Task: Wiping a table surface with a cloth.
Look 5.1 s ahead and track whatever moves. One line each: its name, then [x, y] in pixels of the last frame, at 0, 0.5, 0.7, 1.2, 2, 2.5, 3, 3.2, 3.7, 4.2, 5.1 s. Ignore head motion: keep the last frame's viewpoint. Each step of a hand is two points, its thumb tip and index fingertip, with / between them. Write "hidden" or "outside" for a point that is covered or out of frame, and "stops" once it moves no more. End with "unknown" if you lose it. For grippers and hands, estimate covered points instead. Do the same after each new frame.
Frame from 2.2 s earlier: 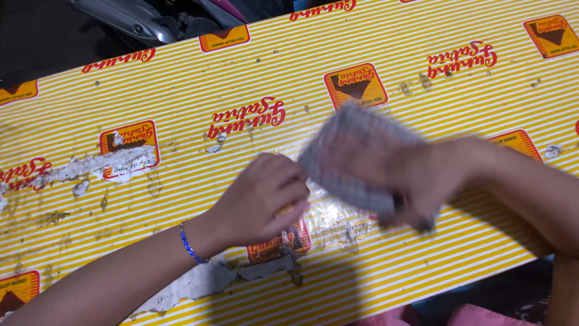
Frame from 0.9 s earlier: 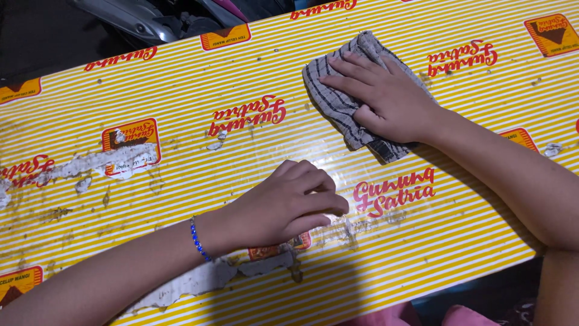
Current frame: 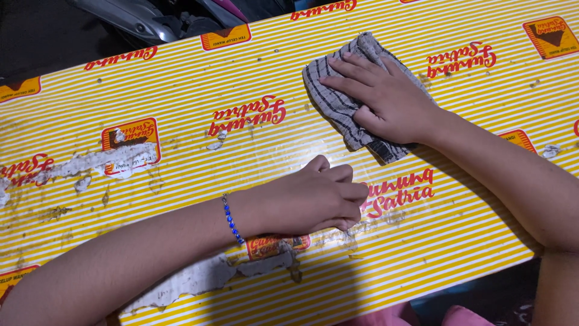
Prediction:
grey striped cloth: [364, 95] [364, 96] [364, 99] [350, 173] [364, 120] [338, 226] [371, 98] [349, 131] [367, 105] [335, 227] [358, 119]
strip of yellowish tape: hidden hidden [309, 223] hidden hidden [275, 124] [251, 201] hidden hidden hidden [203, 202]
left hand: [349, 237]/[346, 226] [322, 227]/[316, 219] [300, 186]/[294, 180] [287, 183]/[287, 166] [313, 213]/[309, 204] [266, 131]/[262, 131] [324, 247]/[338, 216] [340, 237]/[340, 217] [332, 211]/[336, 202] [267, 105]/[252, 113] [332, 252]/[326, 245]
right hand: [361, 112]/[325, 76] [360, 113]/[324, 78] [356, 120]/[324, 80] [336, 212]/[308, 192] [329, 147]/[315, 120] [345, 287]/[303, 282] [331, 129]/[312, 98] [319, 164]/[292, 140] [330, 132]/[309, 103] [332, 265]/[287, 244] [331, 169]/[304, 148]

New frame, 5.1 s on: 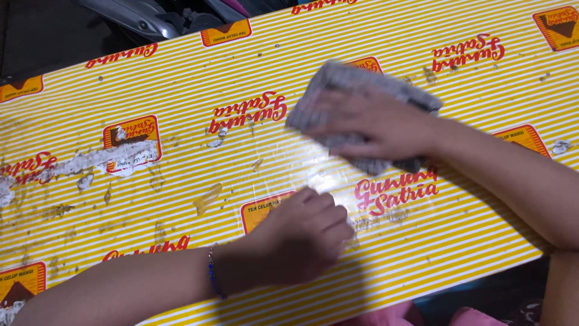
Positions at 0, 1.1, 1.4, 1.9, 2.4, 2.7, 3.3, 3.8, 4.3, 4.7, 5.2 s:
grey striped cloth: [364, 116] [423, 55] [300, 271] [314, 33] [198, 238] [261, 50] [166, 322] [267, 45] [275, 252] [323, 31] [299, 254]
left hand: [338, 250]/[332, 243] [206, 126]/[201, 90] [200, 132]/[197, 97] [134, 137]/[138, 111] [135, 131]/[140, 106] [90, 119]/[66, 101] [96, 116]/[75, 97] [115, 129]/[108, 103] [122, 126]/[109, 103] [209, 115]/[189, 87] [214, 108]/[194, 80]
right hand: [336, 166]/[309, 146] [375, 68]/[370, 32] [296, 323]/[250, 282] [271, 35]/[266, 10] [201, 265]/[172, 259] [214, 60]/[204, 25] outside [227, 54]/[218, 23] [302, 293]/[250, 294] [297, 60]/[277, 22] [325, 293]/[285, 281]

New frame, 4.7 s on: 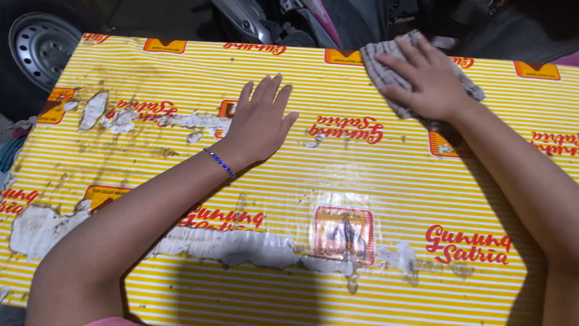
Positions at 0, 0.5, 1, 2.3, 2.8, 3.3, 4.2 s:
grey striped cloth: [420, 77] [343, 266] [416, 135] [426, 135] [430, 134] [367, 256] [377, 224]
left hand: [293, 115]/[285, 86] [300, 111]/[291, 82] [309, 121]/[309, 98] [348, 246]/[347, 239] [363, 239]/[359, 227] [328, 124]/[307, 131] [347, 240]/[343, 229]
right hand: [386, 93]/[380, 56] [360, 312]/[323, 286] [382, 158]/[375, 119] [393, 119]/[396, 98] [394, 120]/[397, 100] [355, 295]/[316, 255] [358, 262]/[333, 234]

